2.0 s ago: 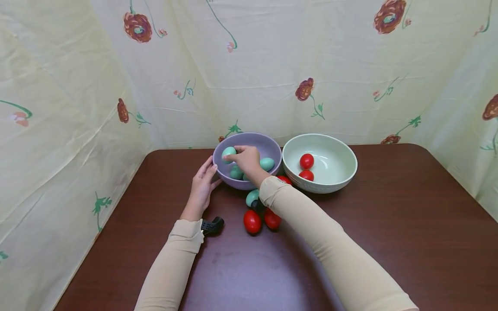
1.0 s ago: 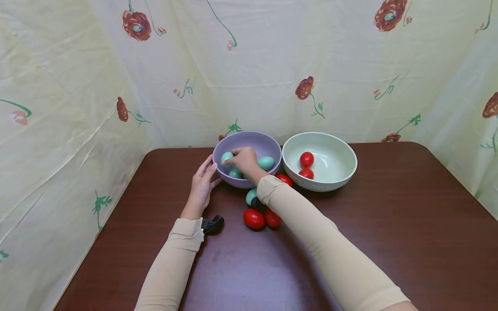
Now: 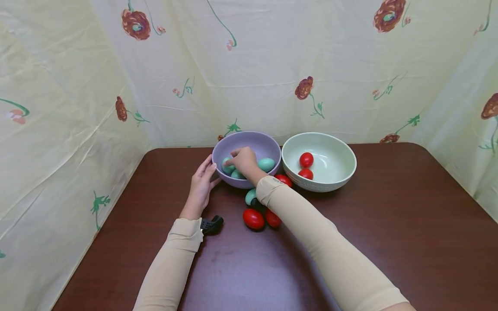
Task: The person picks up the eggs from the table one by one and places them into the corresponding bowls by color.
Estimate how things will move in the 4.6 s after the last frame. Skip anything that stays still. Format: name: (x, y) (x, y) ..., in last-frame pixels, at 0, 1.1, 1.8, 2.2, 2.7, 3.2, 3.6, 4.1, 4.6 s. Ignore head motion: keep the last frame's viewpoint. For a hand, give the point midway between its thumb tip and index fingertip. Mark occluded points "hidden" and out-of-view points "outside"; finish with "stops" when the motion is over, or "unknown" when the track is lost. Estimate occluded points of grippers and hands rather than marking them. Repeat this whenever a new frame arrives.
right hand: (225, 159) (257, 167) (272, 186) (277, 196) (278, 204) (275, 208) stops

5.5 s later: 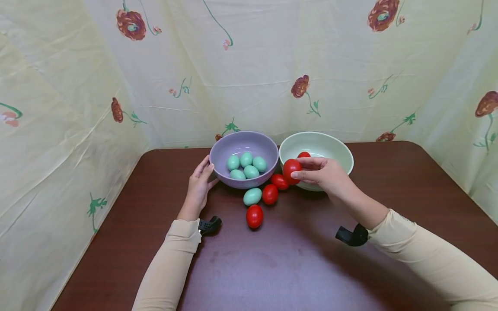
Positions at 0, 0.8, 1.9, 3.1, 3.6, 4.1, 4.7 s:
red egg: (292, 171) (299, 157) (294, 157) (290, 160) (290, 161) (301, 159) (301, 159)
right hand: (293, 166) (301, 151) (294, 153) (288, 158) (289, 158) (293, 151) (287, 170)

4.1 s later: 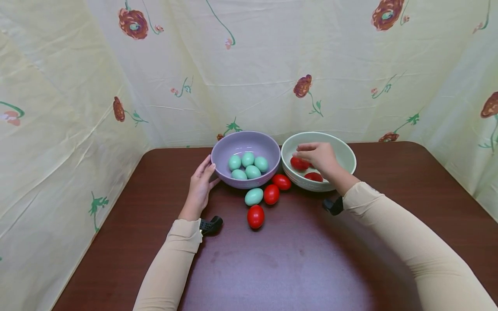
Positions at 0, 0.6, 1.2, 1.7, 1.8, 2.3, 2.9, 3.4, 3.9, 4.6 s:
right hand: (294, 151) (288, 169) (278, 192) (268, 208) (266, 210) (259, 213) (254, 214) stops

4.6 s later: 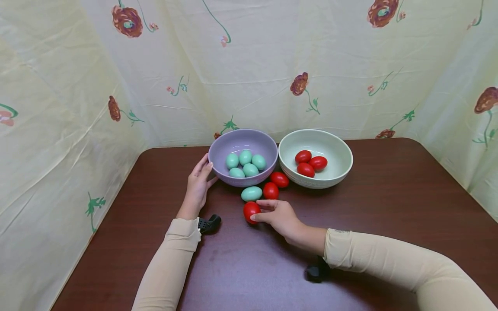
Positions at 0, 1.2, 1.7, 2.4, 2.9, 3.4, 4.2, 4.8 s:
red egg: (252, 213) (282, 159) (291, 152) (293, 154) (292, 156) (291, 159) (301, 165) (301, 165)
right hand: (251, 210) (284, 155) (293, 147) (294, 150) (293, 154) (292, 156) (293, 154) (287, 173)

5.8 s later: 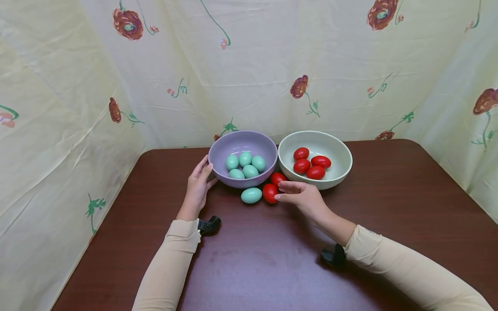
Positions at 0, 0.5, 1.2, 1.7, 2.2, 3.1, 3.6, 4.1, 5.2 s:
red egg: (271, 194) (271, 193) (270, 193) (269, 194) (269, 195) (273, 189) (278, 176) (288, 160) (293, 154)
right hand: (278, 189) (274, 189) (271, 190) (267, 193) (269, 193) (274, 187) (279, 172) (289, 157) (293, 150)

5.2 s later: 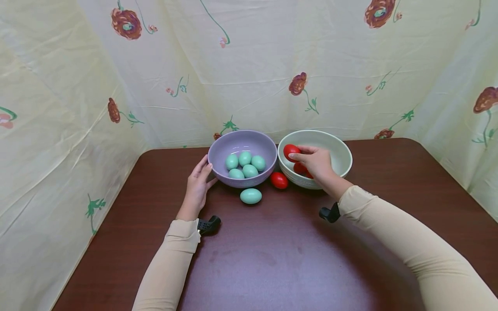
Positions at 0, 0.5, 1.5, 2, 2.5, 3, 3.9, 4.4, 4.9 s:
red egg: (293, 153) (291, 157) (296, 165) stops
right hand: (292, 149) (290, 154) (284, 154) (267, 183) (263, 184) (262, 183) (254, 191) (251, 194) (250, 194)

